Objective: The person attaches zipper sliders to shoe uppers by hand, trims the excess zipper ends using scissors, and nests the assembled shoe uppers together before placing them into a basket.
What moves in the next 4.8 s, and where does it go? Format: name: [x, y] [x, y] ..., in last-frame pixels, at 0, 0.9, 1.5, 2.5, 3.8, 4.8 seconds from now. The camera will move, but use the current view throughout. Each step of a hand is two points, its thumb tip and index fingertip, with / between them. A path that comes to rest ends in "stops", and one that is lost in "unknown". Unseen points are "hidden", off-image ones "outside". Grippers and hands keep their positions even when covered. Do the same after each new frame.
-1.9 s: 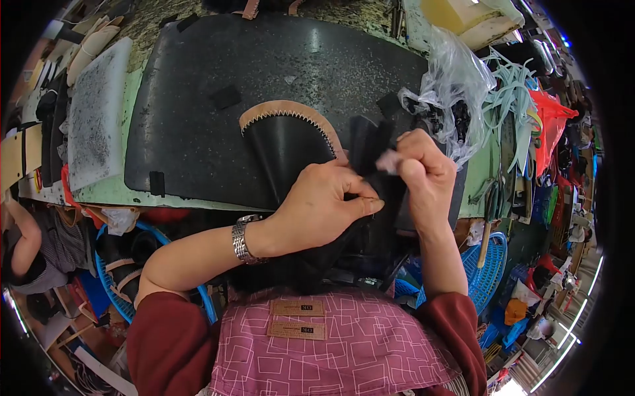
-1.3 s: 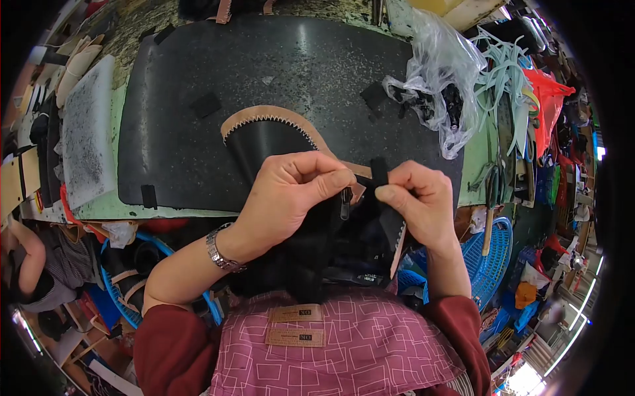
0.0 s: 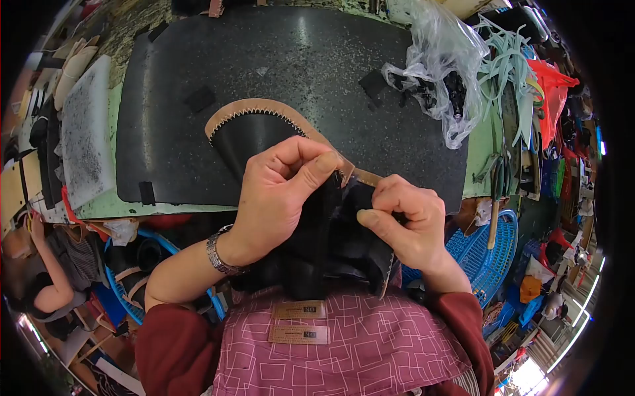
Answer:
black shoe upper with tan trim: [313, 218] [311, 234] [299, 248] [292, 259] [305, 264] [356, 147]
black zipper slider: [338, 175] hidden hidden hidden [348, 235] [463, 164]
left hand: [331, 156]/[337, 166] [345, 173]/[341, 182] [334, 208]/[349, 191] [347, 209]/[342, 210] [349, 206]/[341, 211] [233, 139]/[246, 134]
right hand: [359, 219]/[372, 217] [338, 248]/[344, 235] [342, 239]/[347, 229] [342, 237]/[351, 224] [337, 245]/[352, 245] [433, 183]/[461, 122]

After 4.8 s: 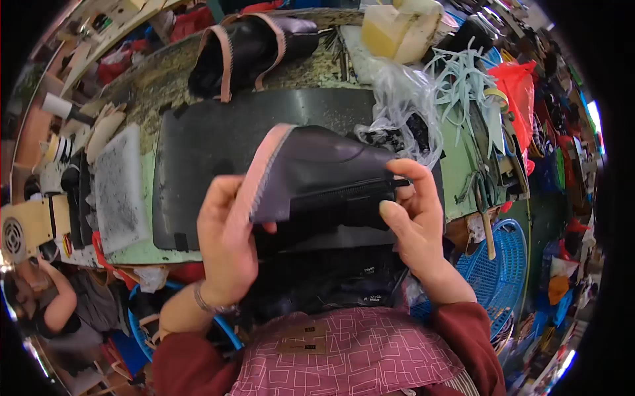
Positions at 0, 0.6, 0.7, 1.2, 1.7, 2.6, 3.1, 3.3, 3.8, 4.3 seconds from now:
black shoe upper with tan trim: [317, 188] [319, 209] [323, 207] [317, 251] [315, 278] [301, 278] [300, 270] [302, 271] [271, 267] [180, 72]
green-handled scissors: [480, 178] [480, 178] [480, 178] [480, 178] [497, 181] [396, 253] [381, 253] [380, 253] [452, 191] [466, 171]
left hand: [252, 189]/[258, 188] [250, 264]/[246, 263] [261, 265]/[253, 260] [214, 246]/[231, 210] [337, 255]/[339, 230] [330, 243]/[328, 243] [328, 237]/[326, 238] [333, 239]/[329, 241] [298, 279]/[263, 281] [180, 81]/[186, 67]
right hand: [377, 202]/[393, 155] [385, 215]/[396, 145] [385, 205]/[395, 141] [388, 275]/[379, 252] [493, 192]/[501, 182] [406, 287]/[403, 238] [393, 288]/[398, 245] [391, 283]/[404, 244] [435, 195]/[454, 185] [467, 173]/[478, 150]

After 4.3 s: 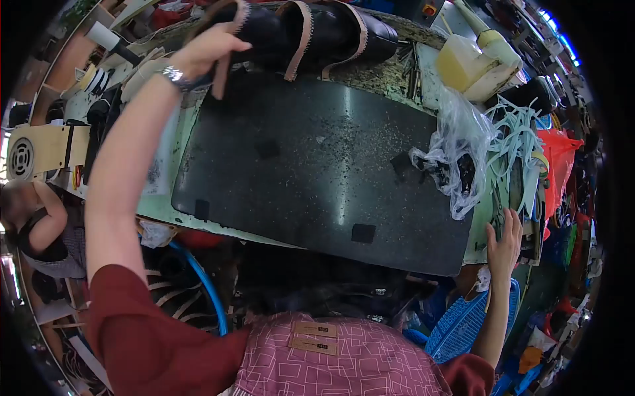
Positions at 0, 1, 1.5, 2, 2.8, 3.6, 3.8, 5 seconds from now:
black shoe upper with tan trim: [256, 35] [276, 56] [287, 70] stops
black shoe upper with tan trim: hidden [314, 300] [322, 242] [331, 235] [351, 247] [348, 242] [347, 241] [322, 259]
black zipper slider: hidden hidden hidden hidden hidden [395, 208] [392, 210] [367, 250]
left hand: [250, 44]/[259, 33] [245, 300]/[259, 288] [365, 237]/[360, 238] [385, 212]/[393, 181] [380, 232]/[380, 225] [384, 216]/[381, 207] [385, 214]/[381, 205] [370, 246]/[369, 246]
right hand: [495, 227]/[511, 209] [397, 322]/[396, 316] [389, 227]/[379, 215] [385, 205]/[377, 210] [432, 187]/[438, 184] [402, 211]/[420, 165] [392, 221]/[413, 170] [364, 198]/[386, 193]

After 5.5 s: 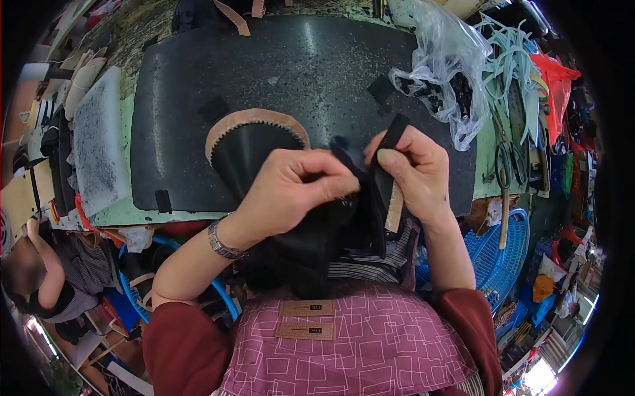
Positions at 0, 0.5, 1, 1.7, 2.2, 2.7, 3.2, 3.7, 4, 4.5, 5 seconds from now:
black shoe upper with tan trim: [308, 223] [302, 217] [303, 216] [299, 219] [297, 224] [294, 236] [289, 233] [286, 234] [279, 195] [318, 221] [333, 200]
black zipper slider: [346, 201] [332, 162] [335, 164] hidden hidden hidden hidden hidden [360, 253] [400, 142] hidden
left hand: [355, 185]/[352, 186] [326, 147]/[330, 146] [330, 153]/[330, 152] [333, 160]/[337, 160] [332, 161]/[333, 164] [330, 164]/[328, 172] [328, 162]/[327, 172] [335, 184]/[329, 182] [259, 80]/[261, 89] [284, 275]/[327, 173] [191, 204]/[195, 149]
right hand: [371, 156]/[377, 155] [347, 193]/[359, 195] [347, 200]/[357, 198] [343, 191]/[356, 189] [340, 183]/[348, 180] [333, 196]/[337, 186] [334, 212]/[338, 201] [339, 202]/[343, 197] [371, 259]/[383, 261] [403, 194]/[433, 98] [390, 291]/[388, 243]

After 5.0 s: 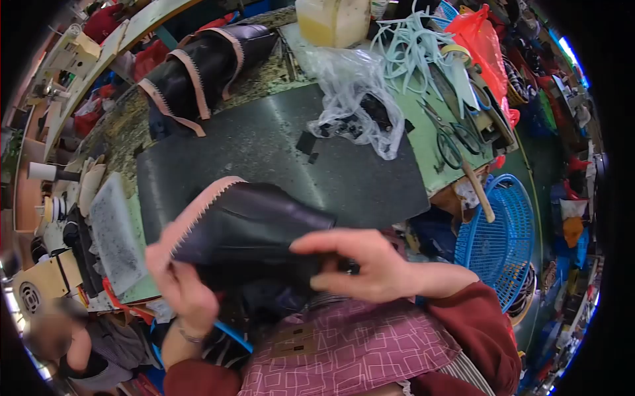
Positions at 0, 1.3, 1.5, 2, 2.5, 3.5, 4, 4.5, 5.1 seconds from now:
black shoe upper with tan trim: [253, 233] [277, 279] [270, 279] [276, 276] [262, 266] [159, 153] [148, 145] stops
black shoe upper with tan trim: hidden hidden hidden hidden hidden hidden [276, 294] [255, 233] [275, 239]
green-handled scissors: [450, 137] [375, 228] [362, 234] [351, 233] [349, 247] [449, 135] stops
left hand: [181, 252]/[178, 223] [293, 243]/[295, 244] [288, 238]/[289, 241] [289, 238]/[291, 238] [313, 210]/[310, 223] [178, 166]/[179, 152] [262, 298]/[267, 292] [272, 263]/[271, 261] [289, 194]/[287, 188]
right hand: [320, 285]/[300, 250] [394, 259]/[392, 203] [379, 268]/[379, 212] [366, 262]/[377, 219] [362, 269]/[366, 227] [366, 278]/[348, 256] [351, 268]/[335, 245] [296, 259]/[279, 232] [301, 205]/[293, 191]

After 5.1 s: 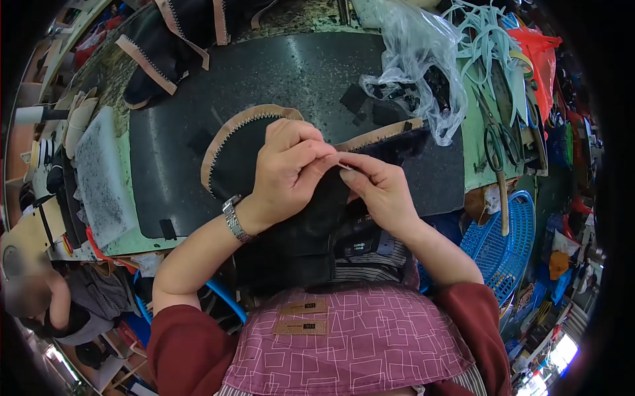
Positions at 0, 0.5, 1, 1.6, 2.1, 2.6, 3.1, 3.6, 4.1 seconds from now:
black shoe upper with tan trim: [303, 213] [307, 220] [307, 197] [305, 207] [302, 222] [302, 223] [302, 225] stops
black zipper slider: hidden hidden hidden [457, 99] [365, 164] [348, 167] [358, 169] [349, 168] [356, 181]
left hand: [332, 161]/[332, 152] [338, 186]/[328, 175] [353, 207]/[349, 202] [350, 196]/[335, 192] [347, 184]/[346, 176] [345, 176]/[342, 172] stops
right hand: [342, 176]/[332, 155] [356, 175]/[362, 179] [410, 95]/[415, 88] [468, 91]/[456, 89] [364, 150]/[362, 146] [348, 175]/[353, 115] [352, 159]/[356, 97] [348, 175]/[350, 105] [346, 171]/[344, 100]

